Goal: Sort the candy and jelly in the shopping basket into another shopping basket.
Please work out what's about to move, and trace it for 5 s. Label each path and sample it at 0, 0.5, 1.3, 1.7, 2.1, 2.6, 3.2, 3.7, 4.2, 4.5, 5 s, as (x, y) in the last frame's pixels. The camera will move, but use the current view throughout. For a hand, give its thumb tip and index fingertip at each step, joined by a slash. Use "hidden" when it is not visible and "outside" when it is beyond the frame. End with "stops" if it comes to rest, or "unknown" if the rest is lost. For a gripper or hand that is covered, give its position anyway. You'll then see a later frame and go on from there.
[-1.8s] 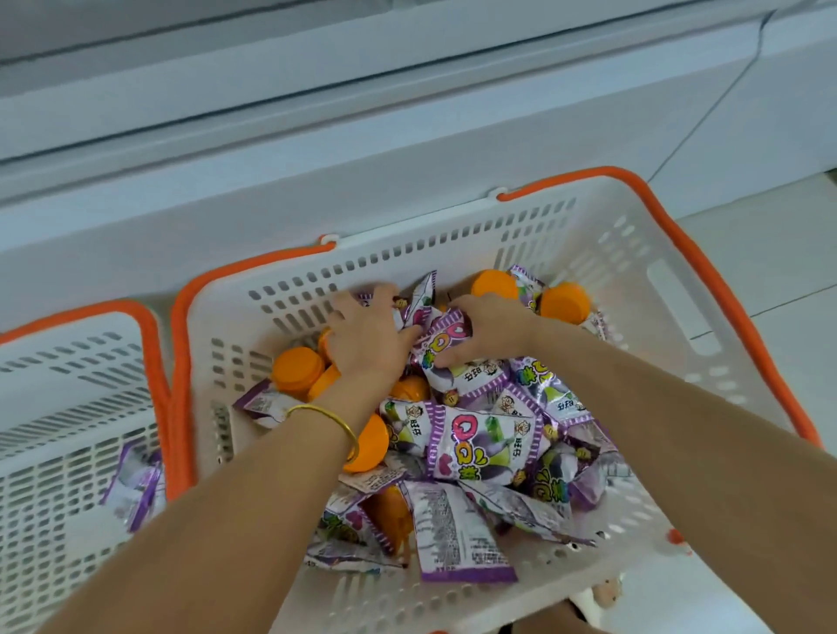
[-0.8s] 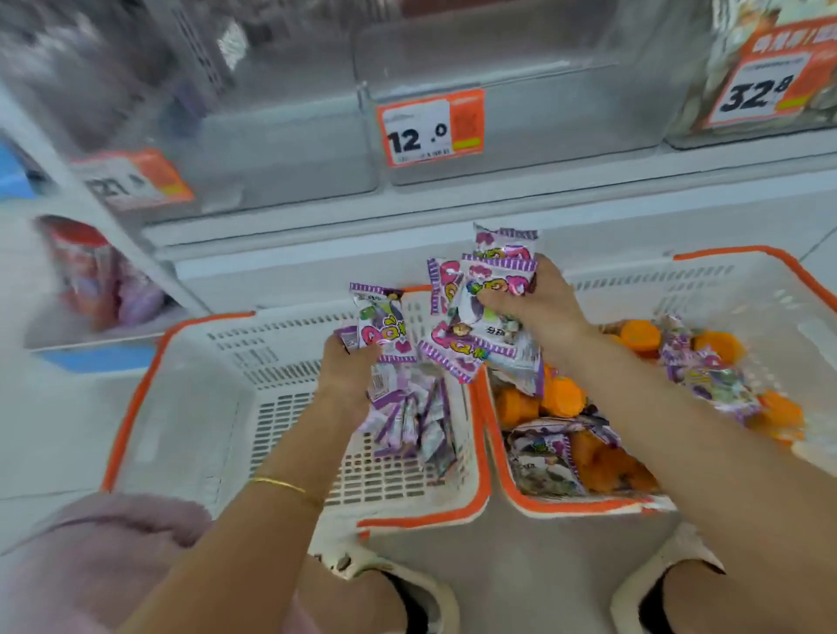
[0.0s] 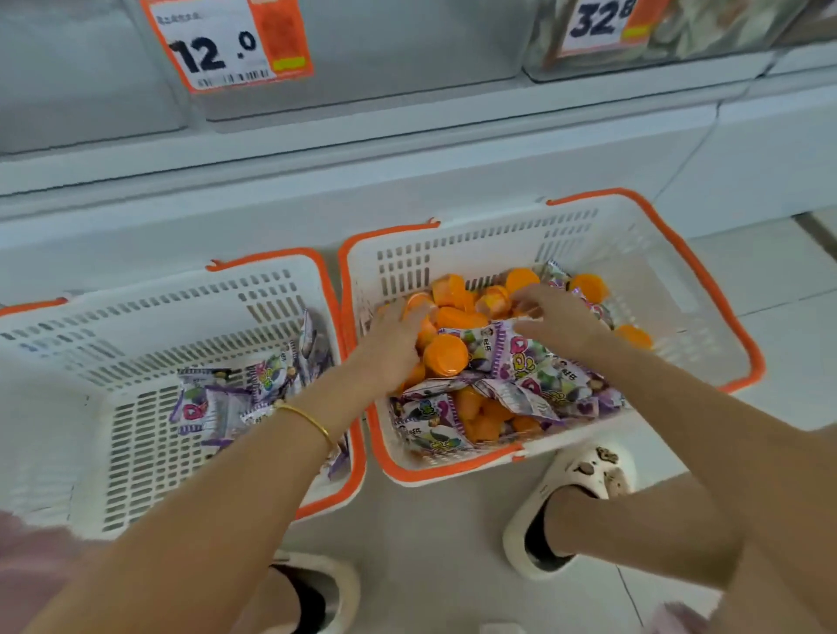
bunch of purple candy packets: (530, 359) (524, 363) (506, 312) (478, 320) (548, 331) (556, 326) (559, 324) (600, 335) (577, 352) (533, 367) (528, 324)
purple candy packets: (429, 421) (429, 421) (429, 421) (429, 421) (429, 421) (448, 432) (461, 364) (468, 349) (508, 362) (529, 362) (532, 313)
left hand: (408, 353)/(426, 297) (395, 328)/(398, 335) (434, 308)/(446, 309) (486, 311)/(471, 302) (450, 410)/(457, 382) (441, 408)/(459, 390) (453, 354)/(449, 350) (448, 337)/(444, 333) (493, 347)/(475, 335) (534, 347)/(491, 310) (540, 310)/(505, 255)
right hand: (509, 324)/(508, 295) (496, 341)/(507, 337) (521, 251)/(538, 289) (492, 257)/(485, 286) (538, 321)/(558, 332) (547, 319)/(560, 331) (554, 315)/(564, 325) (603, 323)/(618, 334) (574, 330)/(597, 332) (570, 323)/(587, 329) (557, 271)/(543, 273)

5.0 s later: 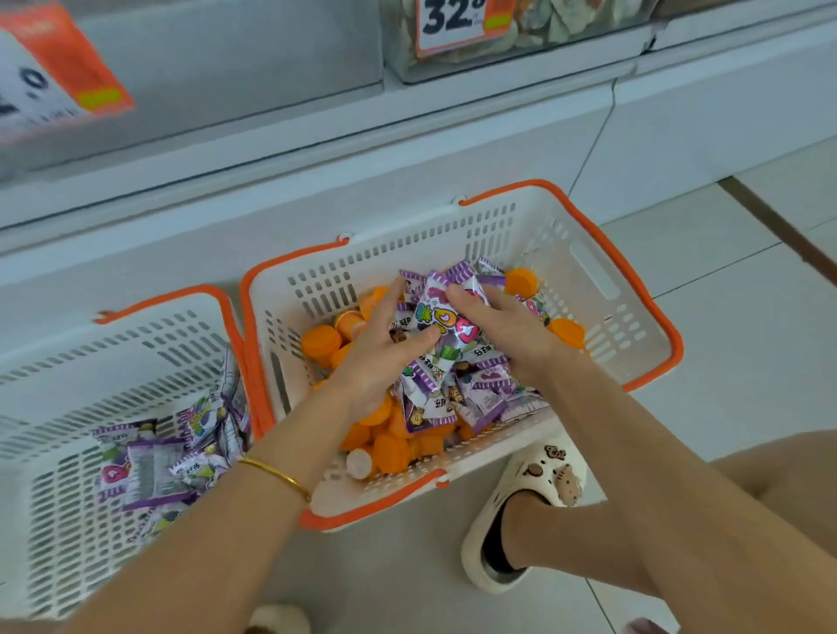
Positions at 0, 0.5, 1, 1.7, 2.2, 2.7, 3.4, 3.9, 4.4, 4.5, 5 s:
bunch of purple candy packets: (447, 333) (97, 373) (177, 455) (177, 455) hidden hidden hidden hidden hidden hidden hidden
purple candy packets: (438, 327) outside hidden hidden hidden hidden hidden hidden hidden hidden hidden
bunch of purple candy packets: hidden hidden hidden (442, 297) (467, 293) (529, 286) (505, 371) (497, 371) (480, 374) (481, 379) (482, 383)
left hand: (441, 325)/(404, 270) outside (178, 367)/(149, 315) (422, 386)/(416, 345) (450, 366)/(433, 358) (471, 380)/(437, 342) (478, 395)/(440, 364) (495, 401)/(455, 396) (479, 402)/(443, 373) (480, 401)/(443, 368) (488, 360)/(437, 339)
right hand: (448, 284)/(443, 284) outside/(18, 331) (256, 304)/(264, 311) (435, 294)/(488, 271) (462, 295)/(492, 274) (532, 287)/(537, 261) (508, 364)/(523, 329) (500, 362)/(524, 326) (482, 358)/(513, 322) (487, 360)/(510, 328) (477, 366)/(492, 340)

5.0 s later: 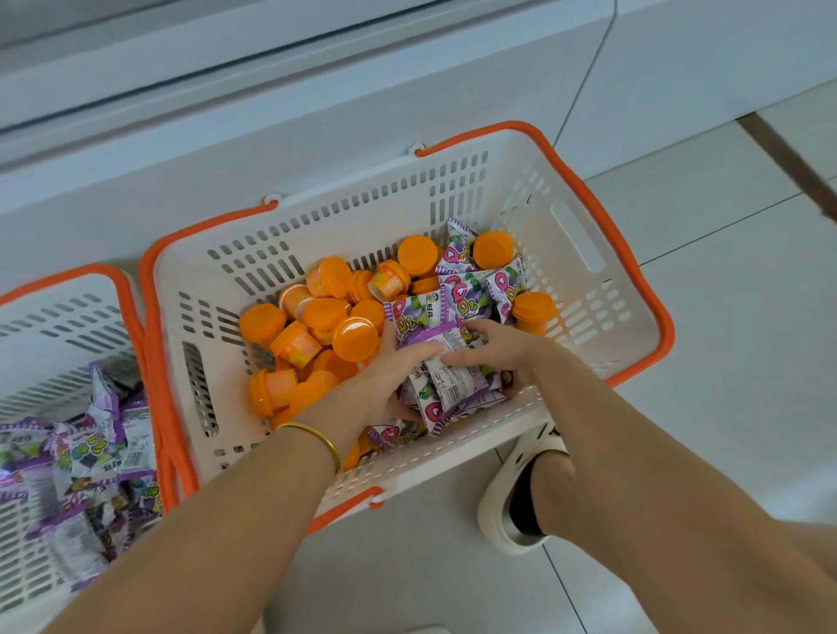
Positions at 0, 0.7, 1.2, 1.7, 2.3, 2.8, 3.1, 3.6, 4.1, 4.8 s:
bunch of purple candy packets: (445, 369) (357, 297) outside outside hidden hidden hidden hidden hidden hidden
purple candy packet: (456, 246) (456, 246) (456, 246) (456, 246) (456, 246) (456, 249) (443, 241) (70, 340) hidden hidden
purple candy packets: (473, 293) (473, 293) (473, 293) (473, 293) (473, 293) (472, 300) (474, 280) (179, 328) hidden hidden
left hand: (447, 347)/(394, 319) (339, 268)/(353, 237) outside (69, 375)/(69, 327) (434, 281)/(433, 248) (462, 252)/(461, 249) (434, 243)/(431, 226) (25, 369)/outside (107, 387)/(107, 346) (430, 318)/(433, 300)
right hand: (436, 353)/(460, 318) (346, 293)/(353, 226) outside (231, 359)/(236, 320) (506, 295)/(461, 257) (485, 296)/(477, 271) (484, 282)/(483, 254) (189, 323)/(208, 322) (256, 350)/(257, 333) (474, 322)/(483, 307)

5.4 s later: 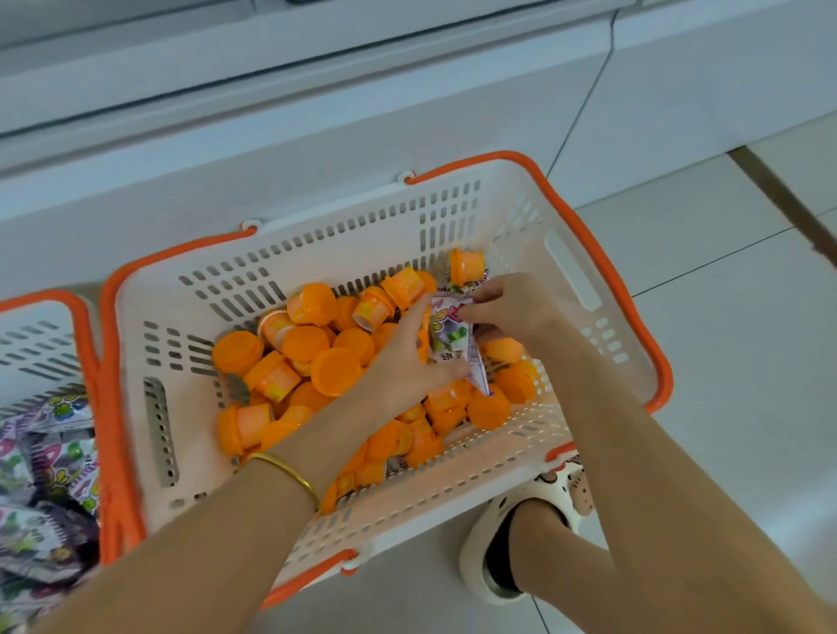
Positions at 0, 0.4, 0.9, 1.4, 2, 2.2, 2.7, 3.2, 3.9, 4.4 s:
purple candy packets: (454, 333) (401, 336) (380, 305) (381, 315) (354, 309) (354, 308) (350, 305) (337, 305) (42, 389) hidden
purple candy packet: (461, 307) (458, 309) (461, 306) (397, 325) (369, 319) (369, 319) (362, 316) (351, 319) (116, 373) hidden
purple candy packets: hidden hidden hidden (461, 292) (461, 292) (461, 292) (453, 294) (449, 289) (143, 357) hidden
orange jelly cup: hidden (466, 264) (457, 268) (449, 272) (474, 335) (479, 408) stops
left hand: (469, 361)/(435, 291) (411, 333)/(403, 311) (386, 292)/(368, 274) (397, 314)/(366, 289) (371, 307)/(336, 281) (371, 308)/(334, 281) (365, 304)/(333, 280) (353, 306)/(323, 284) (55, 391)/(7, 351) (27, 448)/outside
right hand: (459, 313)/(466, 318) (476, 288)/(480, 291) (482, 288)/(488, 282) (460, 272)/(465, 256) (484, 346)/(472, 324) (494, 307)/(476, 289) (456, 303)/(460, 304) (443, 285)/(449, 289) (185, 322)/(189, 298) (223, 403)/(242, 371)

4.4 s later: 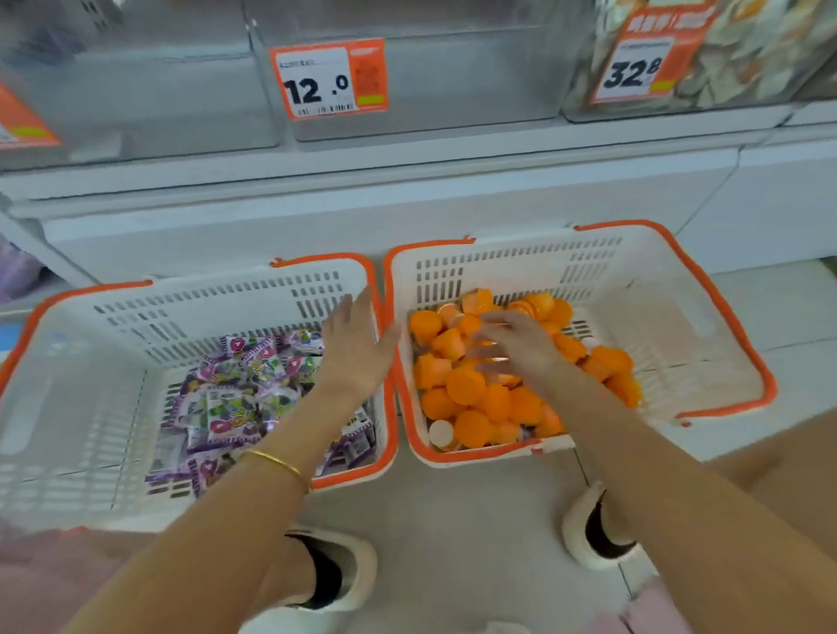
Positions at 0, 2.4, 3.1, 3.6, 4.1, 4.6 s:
purple candy packet: hidden hidden (571, 342) (521, 301) (498, 299) (489, 305)
left hand: (393, 317)/(366, 283) (531, 326)/(529, 303) (534, 321)/(531, 297) (519, 294)/(514, 295) (494, 288)/(487, 293) (488, 295)/(478, 297)

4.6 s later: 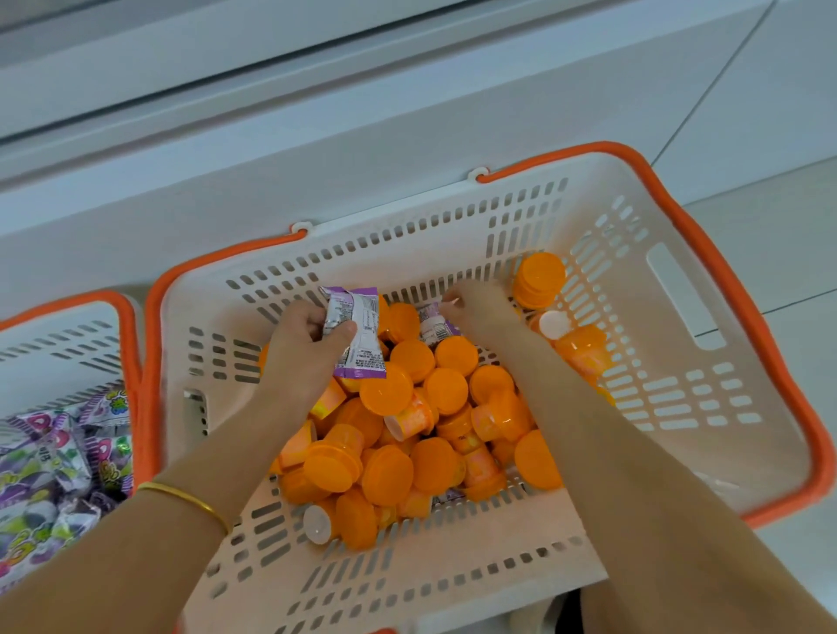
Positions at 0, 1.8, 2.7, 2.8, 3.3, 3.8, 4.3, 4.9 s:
purple candy packet: (353, 332) (250, 360) (265, 358) (266, 358) (271, 357) (274, 358) (270, 356) (258, 370)
purple candy packet: (438, 323) (264, 352) (276, 353) (278, 354) (281, 354) (285, 356) (279, 352) (265, 367)
purple candy packets: hidden hidden hidden hidden (389, 395) (379, 375) (375, 376) (361, 361)
left hand: (347, 318)/(336, 321) (255, 337)/(254, 311) (272, 338)/(271, 315) (274, 339)/(273, 316) (279, 339)/(279, 318) (283, 339)/(278, 319) (272, 339)/(267, 316) (260, 348)/(255, 315)
right hand: (451, 300)/(458, 304) (394, 393)/(406, 337) (377, 388)/(395, 339) (377, 392)/(395, 342) (439, 324)/(474, 274) (394, 361)/(405, 354) (387, 361)/(395, 364) (434, 318)/(436, 317)

